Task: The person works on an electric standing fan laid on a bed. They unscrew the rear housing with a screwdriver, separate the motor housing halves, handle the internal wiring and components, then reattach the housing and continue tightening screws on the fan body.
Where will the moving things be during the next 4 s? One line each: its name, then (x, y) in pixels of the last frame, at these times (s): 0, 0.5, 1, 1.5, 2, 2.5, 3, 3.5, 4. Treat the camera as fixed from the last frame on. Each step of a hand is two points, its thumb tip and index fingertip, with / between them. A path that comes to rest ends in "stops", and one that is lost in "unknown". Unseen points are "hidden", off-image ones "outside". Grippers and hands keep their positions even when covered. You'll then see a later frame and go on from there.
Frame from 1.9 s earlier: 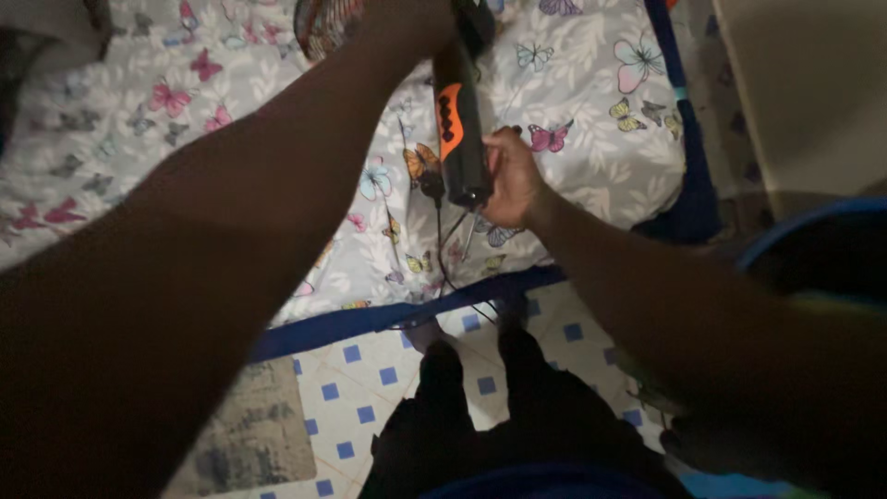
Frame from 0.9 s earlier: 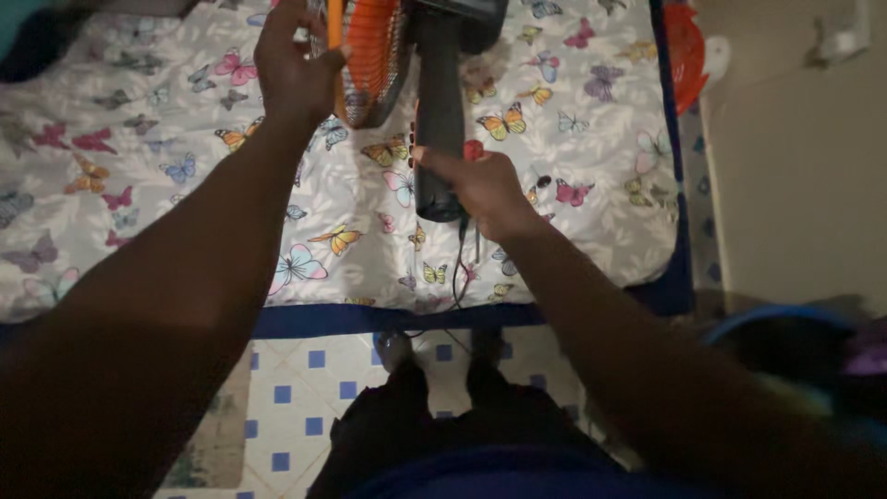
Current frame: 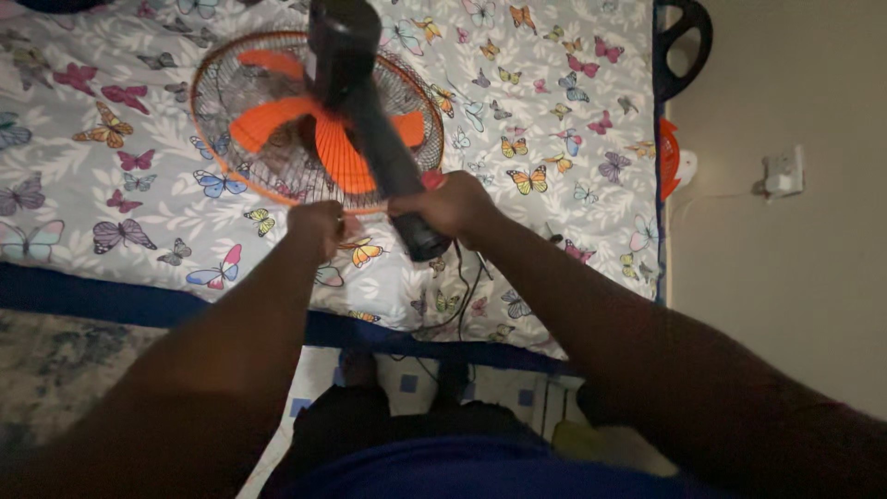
black and orange electric fan: (353, 108) (338, 135) (344, 143) (341, 141) (341, 156) (347, 152) stops
red-handled screwdriver: (439, 189) (413, 201) (405, 192) (396, 228) (447, 241) (403, 137) (389, 147) (380, 154) (379, 147)
left hand: (344, 194)/(348, 197) (386, 253)/(404, 242) (383, 256)/(403, 241) (337, 222)/(370, 231) (378, 235)/(369, 216) (386, 220)/(380, 208) (381, 214)/(366, 195) (383, 219)/(360, 189) (385, 216)/(364, 187)
right hand: (393, 209)/(419, 213) (370, 225)/(412, 222) (370, 221)/(402, 211) (364, 255)/(399, 247) (428, 250)/(427, 238) (406, 122)/(414, 113) (383, 140)/(389, 126) (391, 171)/(389, 162) (383, 166)/(383, 154)

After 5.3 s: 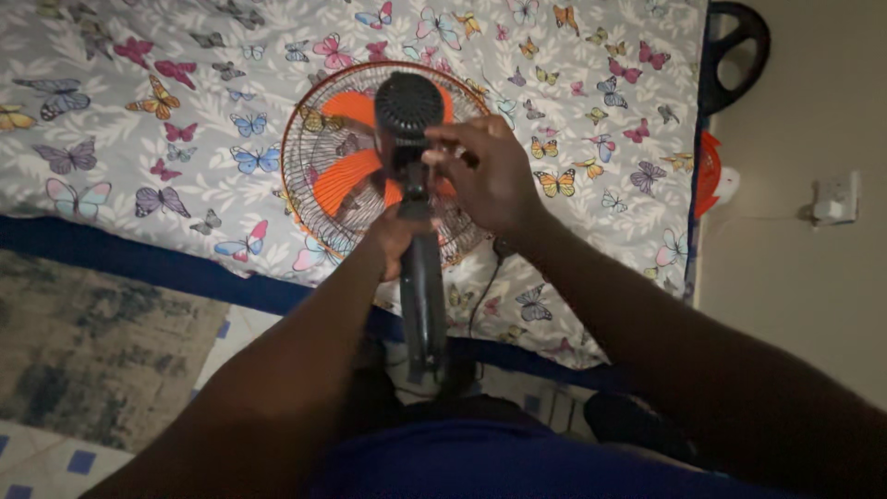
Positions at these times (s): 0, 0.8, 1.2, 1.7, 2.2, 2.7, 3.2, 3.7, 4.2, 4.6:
red-handled screwdriver: (441, 157) (453, 178) (452, 180) (446, 186) (450, 183) (444, 181) (442, 189) (443, 196) (455, 177) (423, 189)
left hand: (438, 223)/(428, 208) (439, 239)/(420, 232) (436, 240)/(412, 233) (435, 241)/(406, 233) (435, 243)/(411, 235) (437, 237)/(417, 230) (434, 240)/(416, 228) (435, 239)/(414, 229) (434, 232)/(415, 221) (434, 233)/(422, 220)
right hand: (433, 160)/(434, 132) (451, 185)/(446, 170) (451, 186)/(457, 167) (436, 194)/(441, 181) (446, 189)/(445, 169) (454, 192)/(449, 165) (445, 198)/(440, 176) (436, 207)/(440, 192) (458, 179)/(466, 143) (427, 197)/(424, 168)

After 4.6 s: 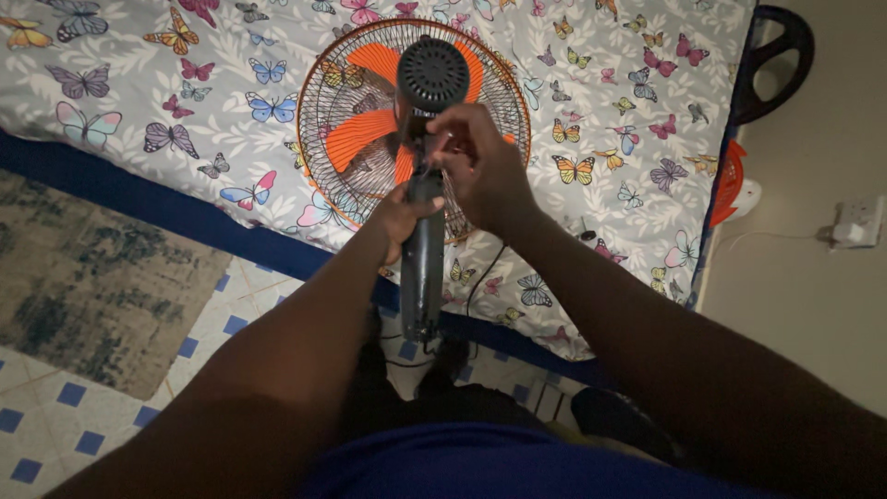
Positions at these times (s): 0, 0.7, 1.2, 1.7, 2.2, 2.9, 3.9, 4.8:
left hand: (443, 202)/(432, 189) (441, 203)/(432, 189) (438, 206)/(427, 190) (441, 204)/(430, 190) (434, 196)/(429, 195) (407, 186)/(429, 206) (405, 185)/(436, 203) (403, 181)/(438, 209)
right hand: (442, 156)/(442, 124) (430, 153)/(431, 125) (435, 151)/(431, 138) (441, 150)/(438, 133) (449, 145)/(436, 128) (449, 149)/(452, 126) stops

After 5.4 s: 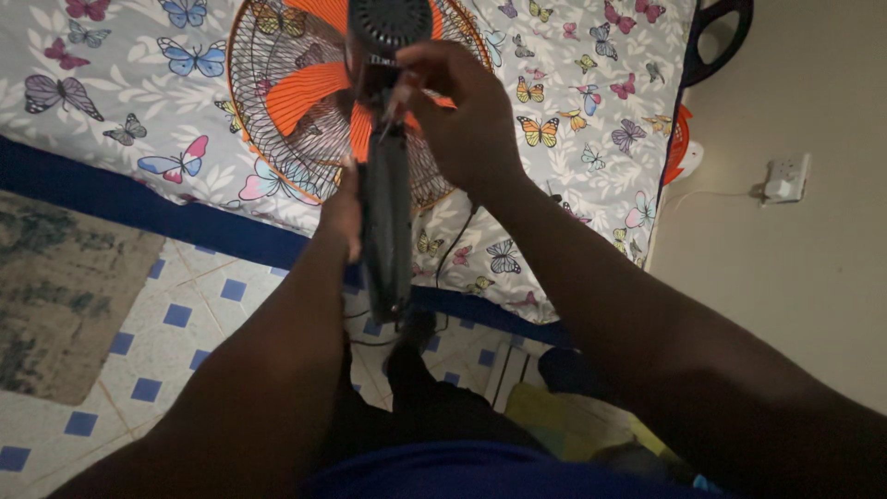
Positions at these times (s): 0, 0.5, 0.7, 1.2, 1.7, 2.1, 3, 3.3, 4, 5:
black and orange electric fan: (384, 105) (388, 106) (388, 104) (388, 107) (385, 104) (395, 105) (540, 122) (562, 149) (543, 162) (554, 156)
red-handled screwdriver: (398, 100) (428, 99) (443, 93) (479, 202) hidden hidden (614, 155) (626, 191) (559, 256) (556, 194)
black fan housing cover with orange button panel: (363, 229) (357, 217) (350, 213) (361, 216) (364, 216) (380, 224) (475, 233) (494, 245) (472, 242) (476, 234)
left hand: (344, 154)/(378, 180) (323, 164)/(360, 180) (309, 173)/(349, 181) (339, 147)/(381, 168) (371, 157)/(394, 172) (393, 160)/(413, 174) (546, 185)/(519, 159) (558, 205)/(524, 176) (538, 221)/(518, 200) (542, 210)/(523, 206)
right hand: (404, 94)/(408, 59) (447, 83)/(466, 37) (482, 68)/(509, 33) (451, 116)/(454, 123) (318, 43)/(343, 41) (328, 40)/(354, 46) (618, 75)/(597, 97) (622, 139)/(605, 140) (553, 187)/(543, 199) (542, 182)/(539, 195)

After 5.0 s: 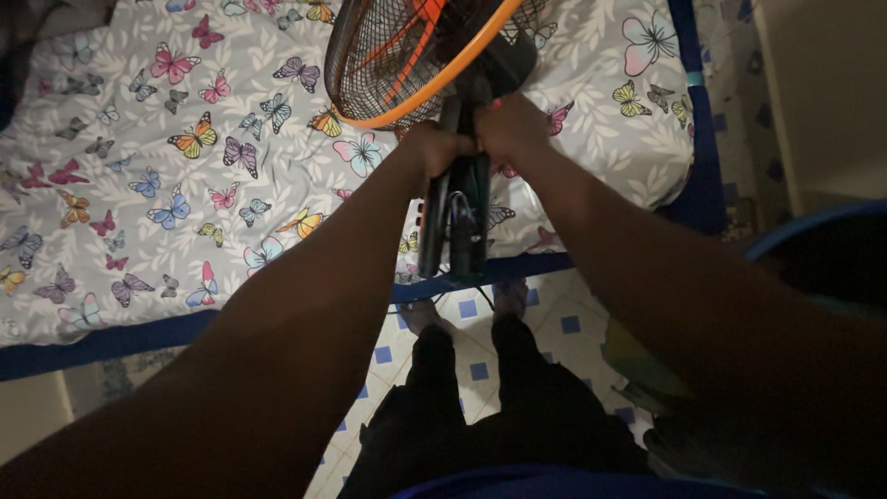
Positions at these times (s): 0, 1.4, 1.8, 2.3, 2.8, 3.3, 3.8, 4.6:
black and orange electric fan: (464, 76) (464, 72) (466, 70) (464, 66) (441, 53) (342, 55) (238, 44) (298, 133)
red-handled screwdriver: (499, 111) (496, 174) (497, 174) (530, 122) (525, 106) (467, 63) hidden hidden
black fan housing cover with orange button panel: (434, 211) (430, 212) (436, 204) (438, 199) (399, 195) (320, 192) (253, 194) (310, 236)
left hand: (482, 145)/(472, 148) (485, 152)/(463, 129) (491, 146)/(479, 137) (489, 142)/(470, 135) (445, 127)/(444, 134) (343, 132)/(358, 133) (256, 119)/(295, 127) (304, 187)/(347, 175)
right hand: (471, 112)/(485, 124) (495, 96)/(481, 115) (488, 109)/(486, 130) (525, 39)/(511, 65) (502, 18)/(516, 65) outside outside/(248, 17) unknown

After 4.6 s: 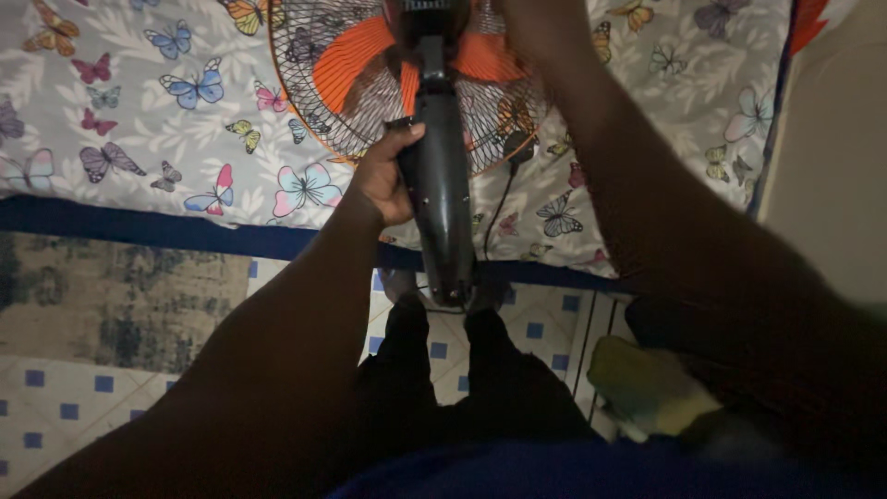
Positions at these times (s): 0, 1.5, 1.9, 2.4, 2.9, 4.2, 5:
red-handled screwdriver: hidden (523, 180) (564, 29) (547, 22) (488, 143) (469, 154) (469, 149)
black fan housing cover with orange button panel: (409, 187) (422, 184) (432, 263) stops
left hand: (414, 129)/(454, 133) (389, 98)/(408, 117) (415, 73)/(399, 71) (424, 56)/(434, 64) (423, 61)/(438, 70) (413, 93)/(426, 111) (426, 48)/(424, 60)

